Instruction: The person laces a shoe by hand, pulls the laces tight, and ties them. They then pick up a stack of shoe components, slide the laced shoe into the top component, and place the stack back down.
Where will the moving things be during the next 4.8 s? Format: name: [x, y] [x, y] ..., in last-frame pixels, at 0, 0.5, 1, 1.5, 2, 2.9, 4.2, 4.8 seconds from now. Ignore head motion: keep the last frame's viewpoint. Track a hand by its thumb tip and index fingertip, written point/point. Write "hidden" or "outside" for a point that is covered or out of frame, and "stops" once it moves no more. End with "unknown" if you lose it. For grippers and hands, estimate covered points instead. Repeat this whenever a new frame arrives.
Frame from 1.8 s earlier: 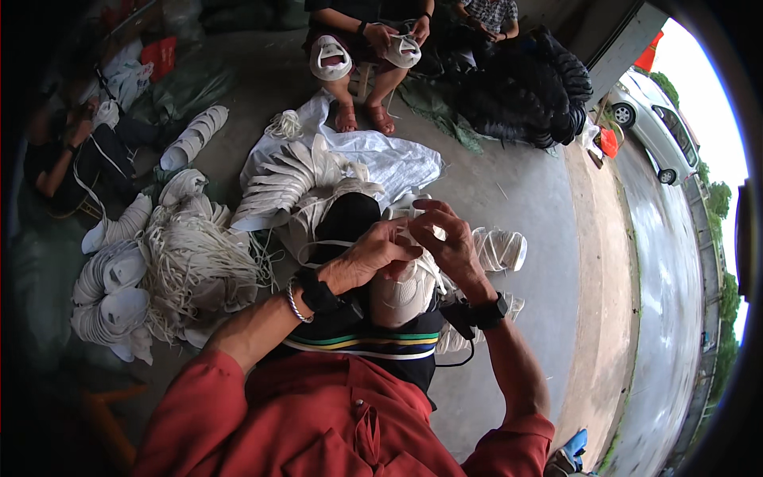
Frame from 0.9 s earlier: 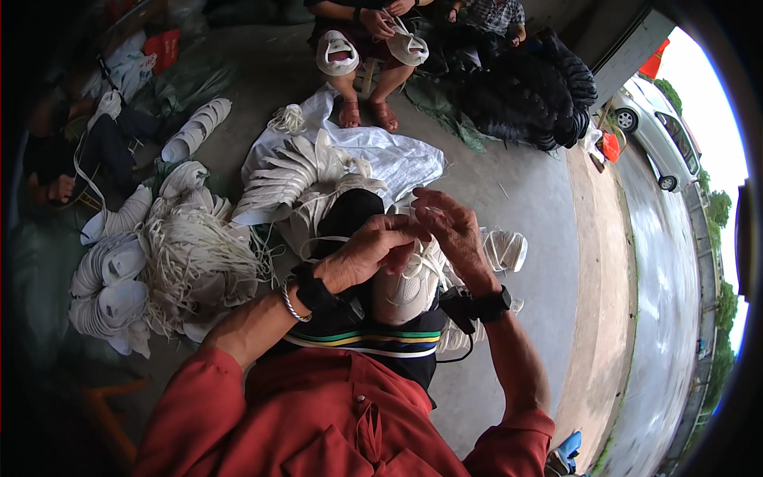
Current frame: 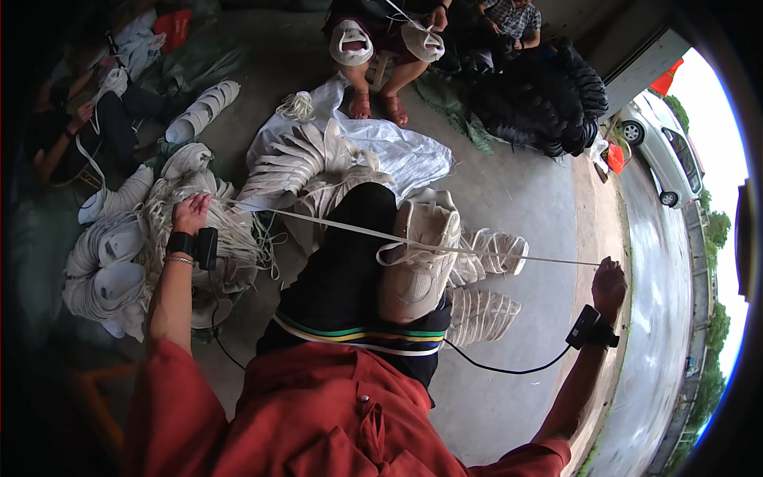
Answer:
left hand: [187, 198]/[192, 195] [337, 218]/[343, 227] [375, 263]/[373, 255] [393, 224]/[391, 226] [400, 229]/[395, 234] [392, 230]/[379, 239] [138, 214]/[145, 209] [390, 237]/[387, 247]
right hand: [615, 260]/[613, 258] [449, 250]/[443, 246] [442, 246]/[446, 244] [455, 243]/[460, 243] [505, 237]/[508, 241] [444, 242]/[444, 244] [624, 341]/[620, 323] [591, 366]/[586, 357]

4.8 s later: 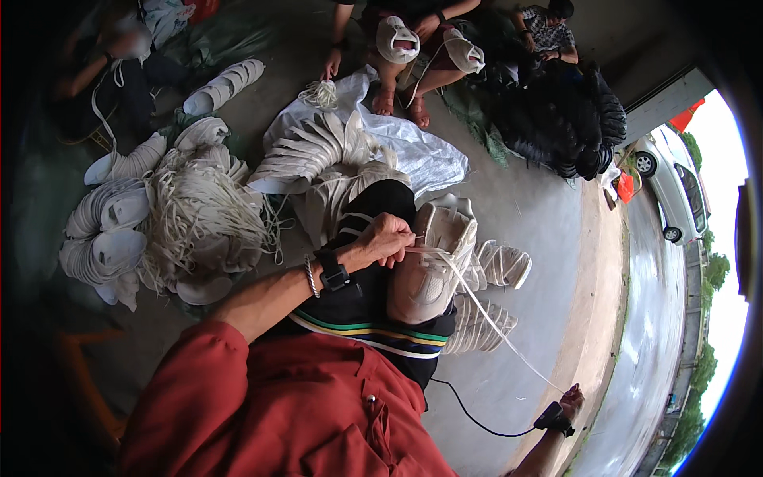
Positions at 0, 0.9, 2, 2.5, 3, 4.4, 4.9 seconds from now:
left hand: [417, 239]/[412, 248] [418, 237]/[411, 239] [419, 233]/[428, 224] [428, 244]/[436, 230] [466, 313]/[463, 314] [435, 235]/[430, 237] [421, 259]/[414, 258]
right hand: [585, 398]/[582, 389] [469, 259]/[468, 255] [438, 235]/[439, 226] [489, 236]/[491, 233] [471, 254]/[468, 238] [447, 240]/[445, 237] [466, 244]/[465, 235]

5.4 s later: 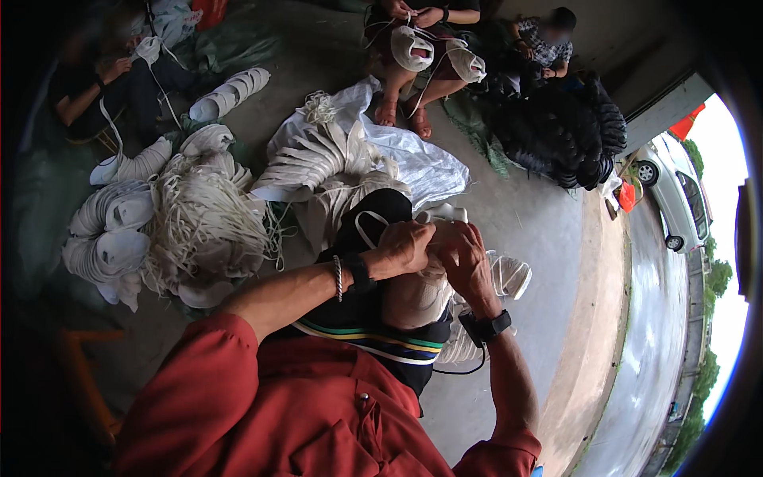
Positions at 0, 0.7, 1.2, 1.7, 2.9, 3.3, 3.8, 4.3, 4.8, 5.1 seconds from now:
white shoelace: [433, 273] [430, 272] [409, 245] [411, 248] [431, 274] [440, 260] [442, 252] [439, 254] [436, 255] [432, 256]
left hand: [427, 245]/[425, 238] [429, 249]/[425, 241] [375, 242]/[371, 238] [390, 273]/[395, 272] [423, 244]/[425, 235] [428, 232]/[431, 225] [412, 247]/[413, 240] [255, 186]/[256, 182] [412, 251]/[413, 246] [424, 249]/[424, 245]
right hand: [447, 251]/[449, 240] [444, 250]/[445, 242] [432, 247]/[430, 238] [427, 226]/[430, 215] [448, 249]/[450, 241] [465, 245]/[467, 233] [509, 239]/[498, 240] [626, 343]/[624, 347] [508, 281]/[502, 282] [443, 263]/[441, 254]

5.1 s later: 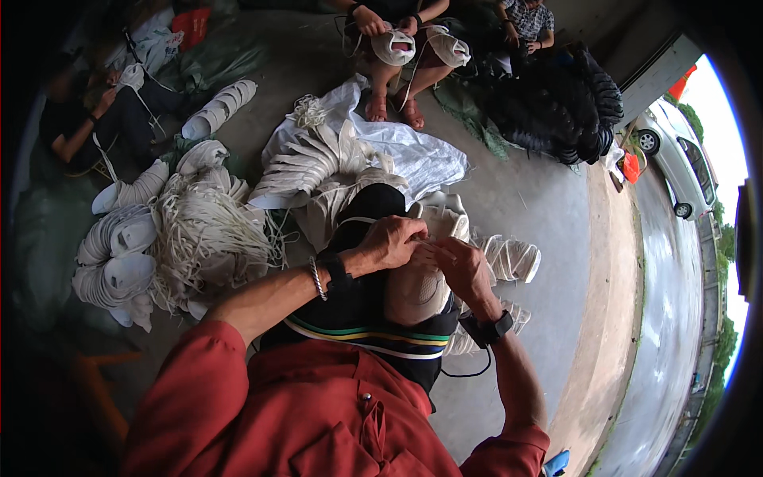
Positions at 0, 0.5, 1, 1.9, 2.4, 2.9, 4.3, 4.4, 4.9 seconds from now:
left hand: [420, 242]/[420, 237] [405, 230]/[406, 222] [403, 233]/[400, 231] [399, 222]/[387, 227] [397, 219]/[404, 232] [272, 196]/[275, 200] [405, 233]/[403, 236] stops
right hand: [441, 254]/[438, 245] [455, 250]/[458, 242] [456, 248]/[456, 240] [461, 245]/[463, 253] [539, 263]/[532, 262] [586, 351]/[583, 355] [465, 233]/[468, 226] [461, 231]/[464, 224] [423, 232]/[423, 223]

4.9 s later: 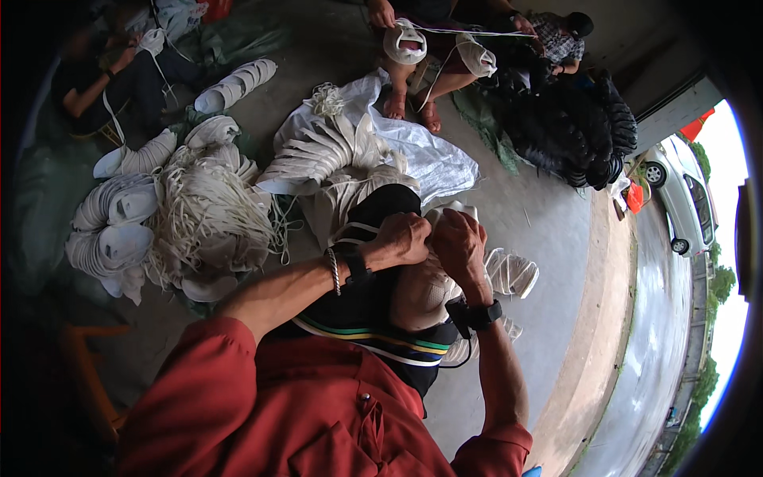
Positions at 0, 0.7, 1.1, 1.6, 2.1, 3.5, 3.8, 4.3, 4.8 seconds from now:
white shoelace: [436, 265] [446, 245] [464, 257] [464, 262] [449, 268] [446, 246] stops
left hand: [417, 241]/[417, 237] [426, 228]/[427, 219] [461, 251]/[462, 249] [470, 273]/[461, 274] [458, 244]/[455, 237] [244, 163]/[246, 166] [349, 210]/[354, 213] [401, 243]/[405, 237] [391, 191]/[399, 188]
right hand: [437, 239]/[437, 230] [475, 239]/[478, 234] [480, 265]/[482, 252] [475, 252]/[468, 241] [470, 257]/[474, 250] [488, 220]/[471, 226] [512, 223]/[497, 225] [588, 261]/[586, 261] [604, 289]/[603, 286]

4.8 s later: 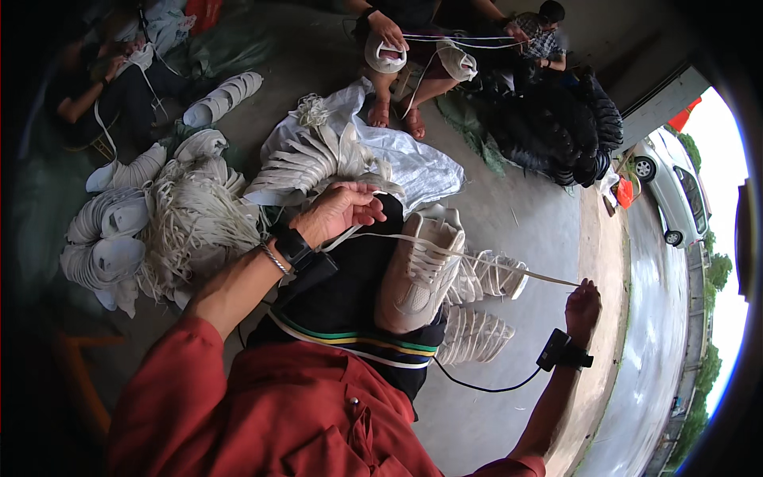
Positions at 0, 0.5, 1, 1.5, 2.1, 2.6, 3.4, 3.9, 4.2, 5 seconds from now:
white shoelace: [430, 248] [427, 247] [430, 247] [434, 252] [428, 252] [426, 251] [428, 251] [425, 253] [434, 271] [407, 232]
left hand: [370, 196]/[378, 193] [223, 186]/[222, 181] [392, 223]/[394, 220] [406, 234]/[402, 237] [406, 229]/[403, 230] [401, 230]/[397, 230] [409, 237]/[408, 227] [464, 316]/[463, 310] [444, 245]/[444, 241] [363, 192]/[360, 194]
right hand: [592, 284]/[591, 281] [591, 292]/[588, 290] [598, 328]/[596, 327] [562, 333]/[559, 338] [478, 267]/[475, 265] [458, 251]/[458, 245] [458, 250]/[459, 247] [454, 252]/[457, 248] [453, 254]/[455, 251] [431, 236]/[431, 228]

